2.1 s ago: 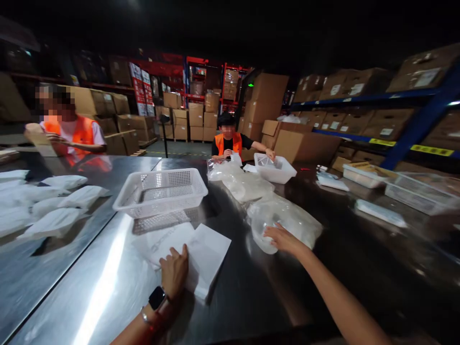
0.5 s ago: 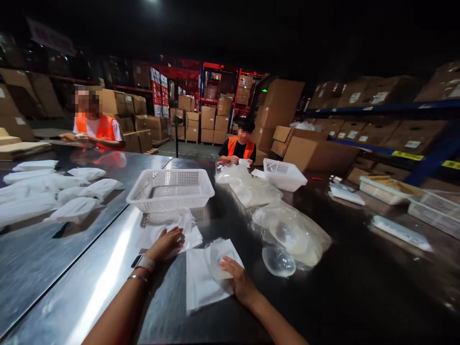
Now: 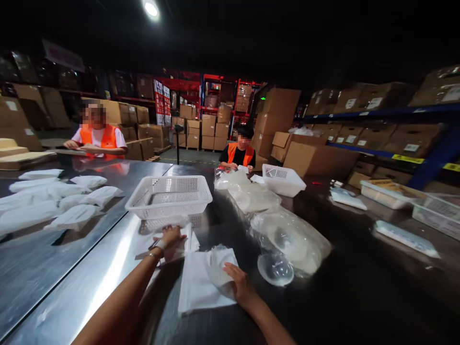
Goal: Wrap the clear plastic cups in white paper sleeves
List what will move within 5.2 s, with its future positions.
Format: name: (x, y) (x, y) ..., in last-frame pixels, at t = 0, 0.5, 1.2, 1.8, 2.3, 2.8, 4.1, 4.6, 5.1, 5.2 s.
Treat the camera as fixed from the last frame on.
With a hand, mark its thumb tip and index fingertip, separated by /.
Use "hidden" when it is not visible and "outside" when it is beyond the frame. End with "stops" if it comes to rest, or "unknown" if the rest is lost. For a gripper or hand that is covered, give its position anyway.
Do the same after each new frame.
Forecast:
white paper sleeve: (203, 283) (209, 272) (209, 296) (208, 284) (209, 278) (215, 277) (216, 267) (216, 276) (214, 287) (214, 287)
stack of white paper sleeves: (167, 238) (164, 237) (157, 242) stops
clear plastic cup: (220, 266) (227, 260) (245, 266) (240, 282) (218, 323) (223, 320) hidden hidden hidden hidden
right hand: (230, 281)/(222, 269) (233, 273)/(227, 266) (245, 285)/(239, 272) (255, 285)/(239, 282) outside (237, 340)/(227, 336) (199, 295)/(196, 302) (284, 311)/(272, 318) unknown

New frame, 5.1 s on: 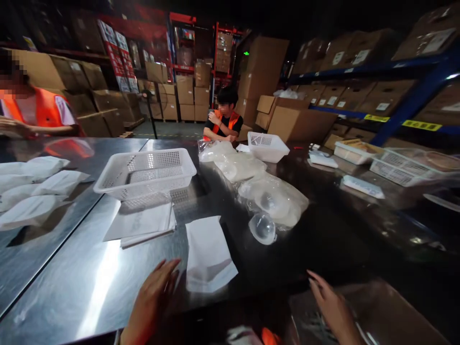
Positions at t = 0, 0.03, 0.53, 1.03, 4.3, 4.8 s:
white paper sleeve: (208, 254) (208, 254) (211, 254) (210, 257) (94, 177) (94, 177)
clear plastic cup: (262, 228) (262, 228) (262, 228) (262, 228) (234, 231) (235, 235)
left hand: (173, 275)/(183, 260) (174, 273)/(184, 257) (192, 274)/(207, 276) (189, 269)/(192, 273) (153, 229)/(154, 228) (145, 231)/(150, 228)

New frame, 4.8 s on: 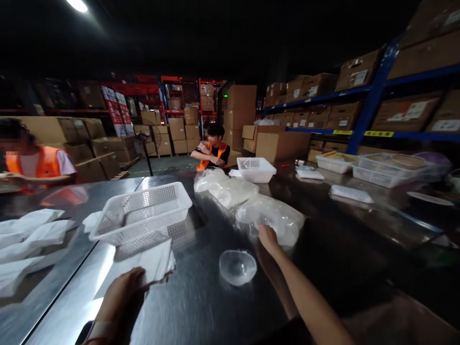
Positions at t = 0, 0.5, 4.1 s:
right hand: (259, 226)/(256, 230) (230, 274)/(232, 269) unknown

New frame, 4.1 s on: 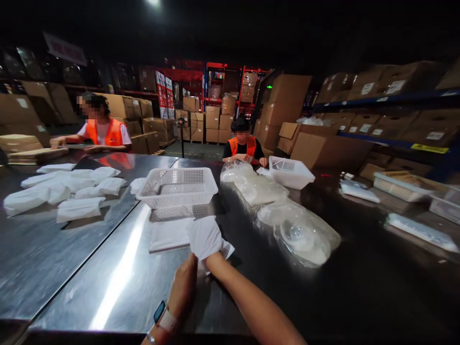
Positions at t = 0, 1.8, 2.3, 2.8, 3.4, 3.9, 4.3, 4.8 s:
white paper sleeve: (207, 240) (211, 253) (214, 265) (217, 279) (217, 262) (215, 263) (215, 264) (217, 274)
left hand: (192, 265)/(200, 263) (204, 280)/(193, 268) unknown

